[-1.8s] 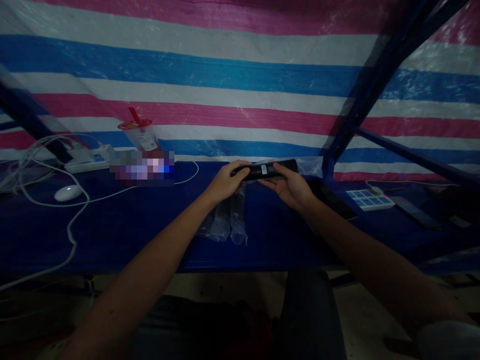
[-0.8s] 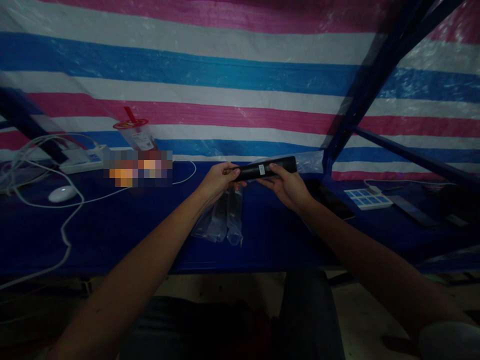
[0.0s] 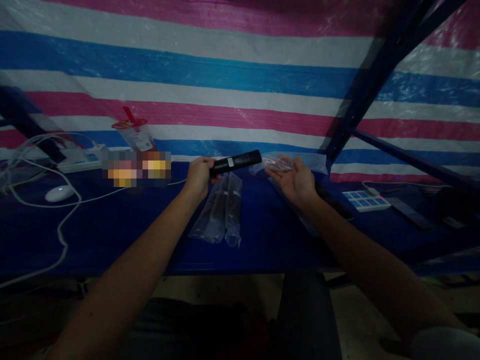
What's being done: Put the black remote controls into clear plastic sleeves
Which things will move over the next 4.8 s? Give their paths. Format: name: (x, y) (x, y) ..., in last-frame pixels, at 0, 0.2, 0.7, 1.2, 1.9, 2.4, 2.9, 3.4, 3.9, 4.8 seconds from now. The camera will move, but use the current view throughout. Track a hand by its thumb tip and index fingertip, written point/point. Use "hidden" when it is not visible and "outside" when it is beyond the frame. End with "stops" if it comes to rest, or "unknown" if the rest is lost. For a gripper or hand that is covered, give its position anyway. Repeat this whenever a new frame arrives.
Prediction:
black remote control: (233, 162) (221, 162) (225, 164) (226, 168) (233, 168) (235, 169) (241, 169) (249, 169) (252, 172) (253, 171)
clear plastic sleeve: (289, 163) (289, 160) (288, 162) (286, 163) (290, 164) (290, 161) (291, 160) (289, 163) (292, 169) (300, 170)
left hand: (214, 163)/(216, 161) (201, 162)/(202, 160) (204, 162)/(206, 162) (210, 166)/(208, 165) (215, 166)/(216, 165) (217, 167)/(219, 166) (221, 166)/(224, 166) (232, 165)/(231, 165) (247, 170)/(244, 168) (252, 181)/(248, 167)
right hand: (298, 154)/(283, 157) (303, 152)/(287, 154) (298, 155)/(285, 157) (296, 156)/(283, 158) (286, 163)/(283, 159) (275, 164)/(277, 159) (268, 170)/(276, 154) (263, 172)/(271, 159) (253, 177)/(262, 164) (257, 172)/(260, 163)

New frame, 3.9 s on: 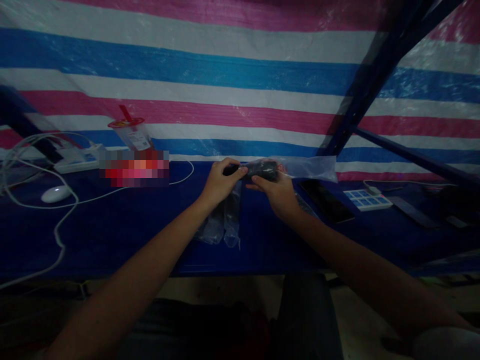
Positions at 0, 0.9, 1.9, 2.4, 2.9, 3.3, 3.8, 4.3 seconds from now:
black remote control: (251, 171) (252, 171) (265, 168) (266, 168) (267, 167) (261, 165) (264, 168) (264, 169)
clear plastic sleeve: (293, 168) (301, 169) (292, 162) (288, 163) (282, 166) (266, 165) stops
left hand: (246, 170)/(243, 167) (251, 180)/(247, 166) (245, 177)/(248, 162) (246, 174)/(249, 165) (247, 172)/(246, 170) (241, 168)/(231, 170) (247, 184)/(251, 164) (249, 188)/(243, 184)
right hand: (253, 177)/(262, 164) (256, 171)/(260, 162) (264, 166)/(264, 164) (269, 163)/(268, 162) (264, 164)/(260, 164) (277, 160)/(274, 160) (271, 164)/(272, 163) (265, 166)/(265, 165)

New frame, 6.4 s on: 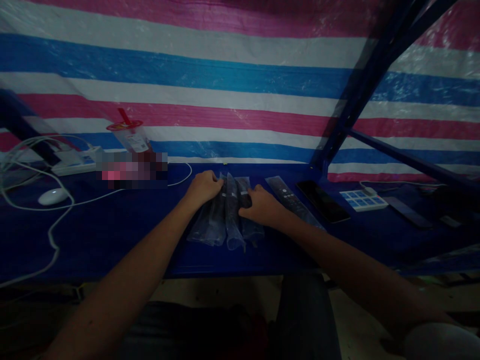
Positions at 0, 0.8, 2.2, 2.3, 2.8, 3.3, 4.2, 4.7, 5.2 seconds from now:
black remote control: (289, 198) (289, 198) (285, 206) (278, 203) (269, 169) (257, 169) (250, 157) (248, 166) (259, 174)
clear plastic sleeve: (293, 202) (293, 202) (288, 213) (279, 208) (262, 171) (262, 166) (263, 140) (270, 153) (281, 170)
left hand: (222, 181)/(218, 184) (221, 180)/(218, 184) (208, 172)/(209, 180) (209, 167)/(210, 176) (236, 172)/(235, 167) (240, 186)/(237, 172) (239, 181)/(234, 172) (238, 181)/(235, 170) (249, 177)/(243, 170)
right hand: (239, 209)/(245, 198) (253, 196)/(254, 204) (267, 187)/(274, 185) (266, 176)/(272, 179) (286, 162)/(285, 160) (281, 153)/(270, 150) (294, 101)/(276, 114) (298, 135)/(284, 141) (280, 162)/(277, 166)

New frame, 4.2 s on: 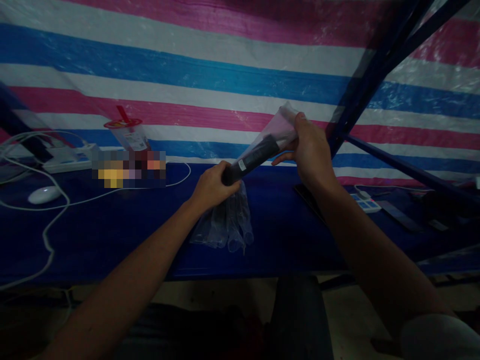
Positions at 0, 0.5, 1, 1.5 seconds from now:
black remote control: (251, 160) (248, 169) (258, 176) (261, 178)
clear plastic sleeve: (265, 144) (270, 157) (280, 173) (282, 174)
left hand: (239, 183)/(234, 174) (238, 183)/(235, 172) (249, 179)/(243, 172) (252, 184)/(247, 177)
right hand: (297, 107)/(278, 119) (299, 140)/(285, 145) (279, 165)/(276, 169) (292, 166)/(279, 168)

